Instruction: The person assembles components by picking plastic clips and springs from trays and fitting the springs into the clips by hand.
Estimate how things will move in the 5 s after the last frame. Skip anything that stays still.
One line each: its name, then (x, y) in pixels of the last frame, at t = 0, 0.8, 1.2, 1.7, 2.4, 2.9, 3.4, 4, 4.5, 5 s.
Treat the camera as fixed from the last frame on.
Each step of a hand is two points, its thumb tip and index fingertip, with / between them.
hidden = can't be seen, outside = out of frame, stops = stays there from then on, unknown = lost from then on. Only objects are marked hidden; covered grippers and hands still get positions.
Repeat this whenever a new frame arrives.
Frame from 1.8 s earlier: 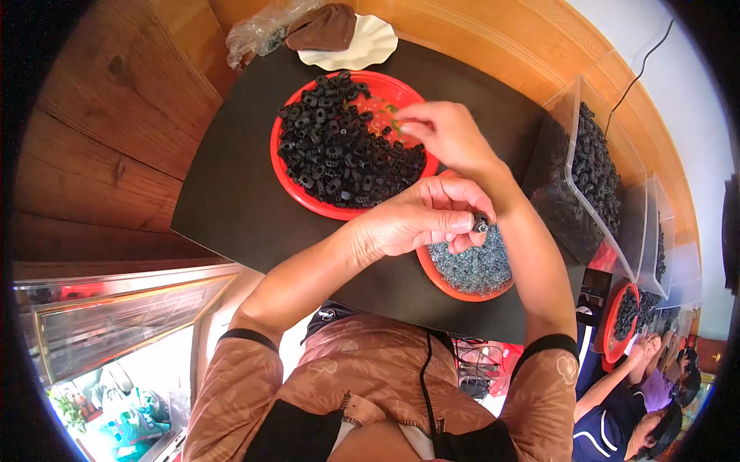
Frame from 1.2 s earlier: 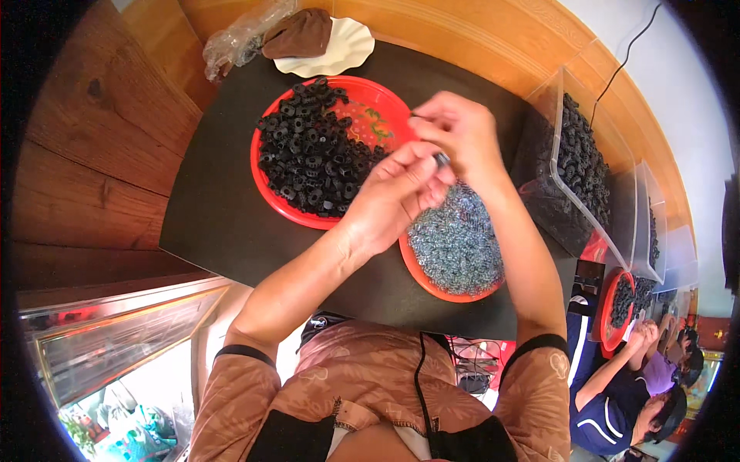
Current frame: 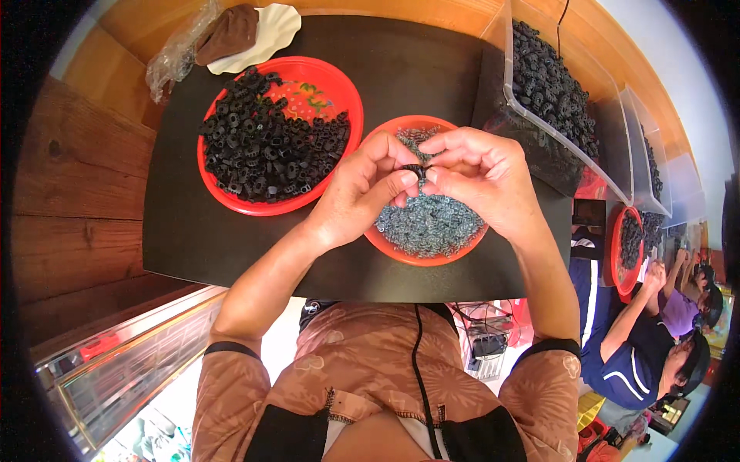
black plastic clip half with spring: (413, 171) (416, 187) (406, 158) (412, 166) hidden hidden hidden hidden hidden hidden
black plastic clip half: (424, 172) (426, 188) (417, 155) hidden hidden hidden hidden hidden hidden hidden
black plastic clip half: hidden hidden hidden hidden hidden hidden (344, 83) (361, 114) (379, 126) (376, 125)
left hand: (411, 176)/(412, 168) (416, 192)/(416, 191) (402, 165)/(409, 153) (408, 168)/(419, 164) (409, 173)/(422, 156) (423, 219)/(416, 213) (337, 109)/(338, 89) (363, 119)/(376, 116) (379, 132)/(388, 126) (377, 131)/(385, 125)
right hand: (433, 176)/(426, 150) (430, 189)/(432, 192) (443, 134)/(432, 167) (419, 139)/(394, 166) (623, 71)/(582, 64) (294, 102)/(287, 93) (349, 96)/(355, 88) (419, 162)/(414, 159) (423, 166)/(425, 161) (412, 169)/(411, 162)

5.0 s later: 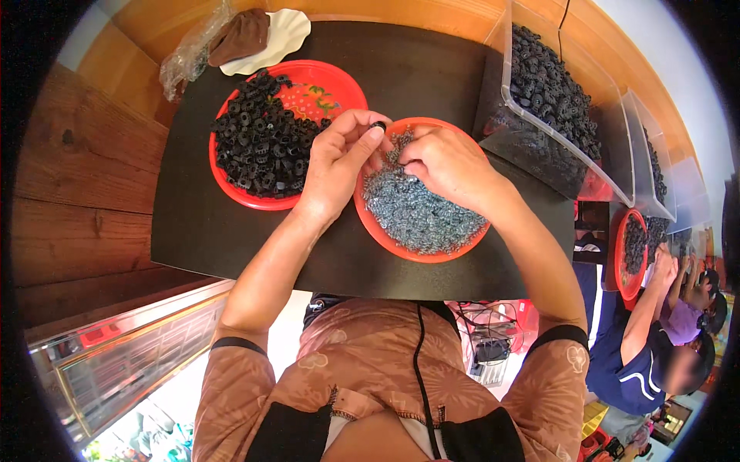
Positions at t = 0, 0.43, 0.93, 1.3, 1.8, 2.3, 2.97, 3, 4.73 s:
black plastic clip half: (378, 126) (383, 131) (382, 132) (378, 129) (376, 127) (379, 136) (396, 151) (397, 152) hidden
left hand: (379, 132)/(387, 126) (381, 136)/(391, 129) (383, 137)/(389, 134) (380, 135)/(389, 130) (378, 133)/(386, 128) (380, 140)/(388, 136) (391, 153)/(389, 149) (395, 157)/(391, 149) (363, 155)/(362, 154)
right hand: (414, 170)/(413, 164) (430, 177)/(434, 172) (408, 172)/(416, 168) (416, 163)/(419, 159) (434, 167)/(435, 159) (462, 158)/(458, 151) (418, 168)/(425, 157) (420, 168)/(428, 157) (611, 278)/(616, 261)

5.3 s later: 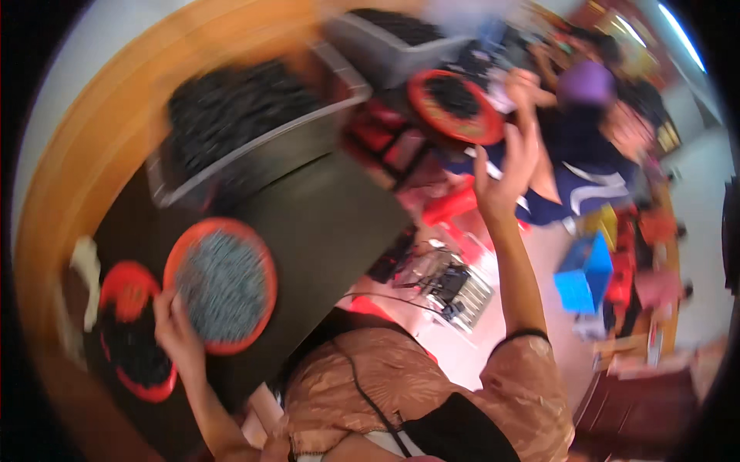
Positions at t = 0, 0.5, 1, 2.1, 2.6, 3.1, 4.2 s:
left hand: (176, 300)/(177, 293) (205, 309)/(200, 302) (184, 310)/(183, 304) (177, 305)/(177, 299) (177, 303)/(177, 296) (173, 298)/(171, 290) (187, 310)/(183, 298)
right hand: (484, 152)/(500, 127) (258, 283)/(240, 274) (391, 306)/(376, 307) outside unknown

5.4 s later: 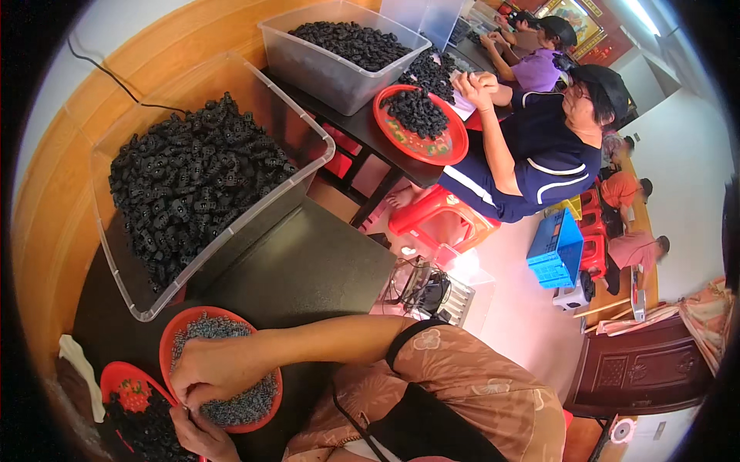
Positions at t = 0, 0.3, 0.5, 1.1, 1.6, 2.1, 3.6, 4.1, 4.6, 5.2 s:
black plastic clip half: hidden hidden hidden (188, 384) (182, 385) (185, 384) (203, 418) (212, 420) (199, 424) hidden
small metal spring: hidden hidden hidden hidden (185, 381) (186, 378) (205, 417) (215, 419) (201, 424) hidden
left hand: (185, 410)/(177, 402) (196, 400)/(182, 384) (195, 401)/(181, 384) (190, 400)/(178, 389) (186, 392)/(163, 379) (190, 389)/(178, 380) (205, 423)/(198, 408) (213, 427)/(207, 409) (200, 434)/(193, 413) (173, 409)/(159, 385)
right hand: (196, 413)/(199, 402) (181, 399)/(185, 391) (180, 396)/(185, 386) (190, 380)/(183, 376) (196, 377)/(189, 374) (197, 373)/(192, 370) (163, 383)/(174, 381) (148, 378)/(148, 372) (146, 384)/(143, 381) (187, 419)/(178, 407)

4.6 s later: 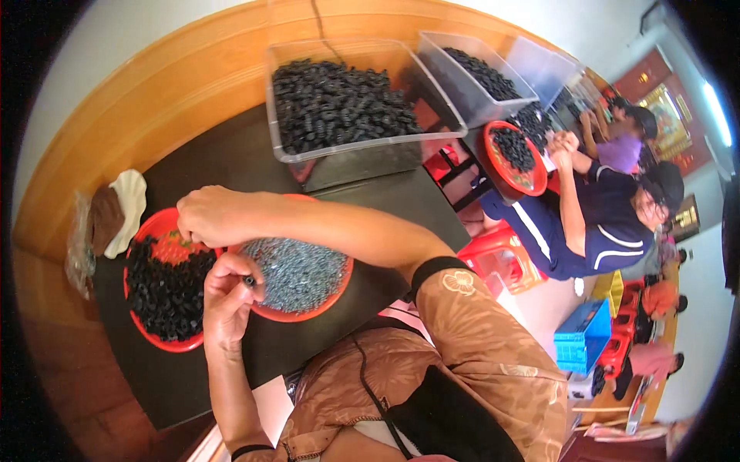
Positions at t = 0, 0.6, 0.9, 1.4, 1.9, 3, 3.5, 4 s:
black plastic clip half: (249, 281) hidden hidden hidden hidden hidden hidden (263, 261)
small metal spring: (250, 282) hidden hidden hidden hidden hidden hidden (267, 258)
left hand: (246, 287)/(247, 271) (215, 271)/(215, 248) (208, 266)/(211, 246) (219, 234)/(221, 226) (229, 238)/(227, 227) (232, 230)/(232, 228) (250, 258)/(250, 249) (265, 268)/(263, 257)
right hand: (203, 238)/(202, 236) (244, 267)/(244, 252) (227, 273)/(231, 260) (232, 236)/(237, 241) (235, 237)/(242, 238) (242, 235)/(248, 230) (256, 258)/(262, 256) (273, 234)/(281, 267)

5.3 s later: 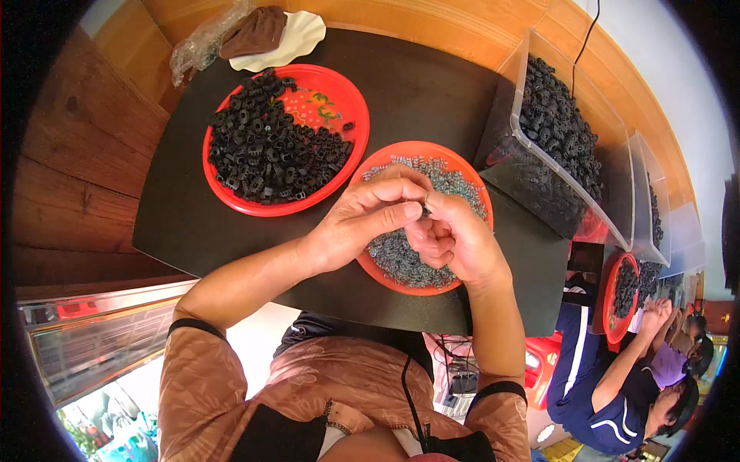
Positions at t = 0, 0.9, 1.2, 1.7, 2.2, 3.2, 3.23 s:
black plastic clip half: (422, 211) (421, 211) (414, 199) (411, 193) (411, 192) (412, 197) (413, 199)
left hand: (414, 212)/(428, 209) (418, 217)/(430, 207) (415, 209)/(424, 207) (409, 204)/(404, 196) (407, 203)/(406, 193) (406, 206)/(413, 197) (407, 205)/(416, 196)
right hand: (433, 192)/(423, 234) (434, 193)/(428, 236) (434, 198)/(440, 199) (430, 202)/(431, 189) (428, 201)/(430, 195) (433, 206)/(434, 202) (436, 204)/(436, 201)

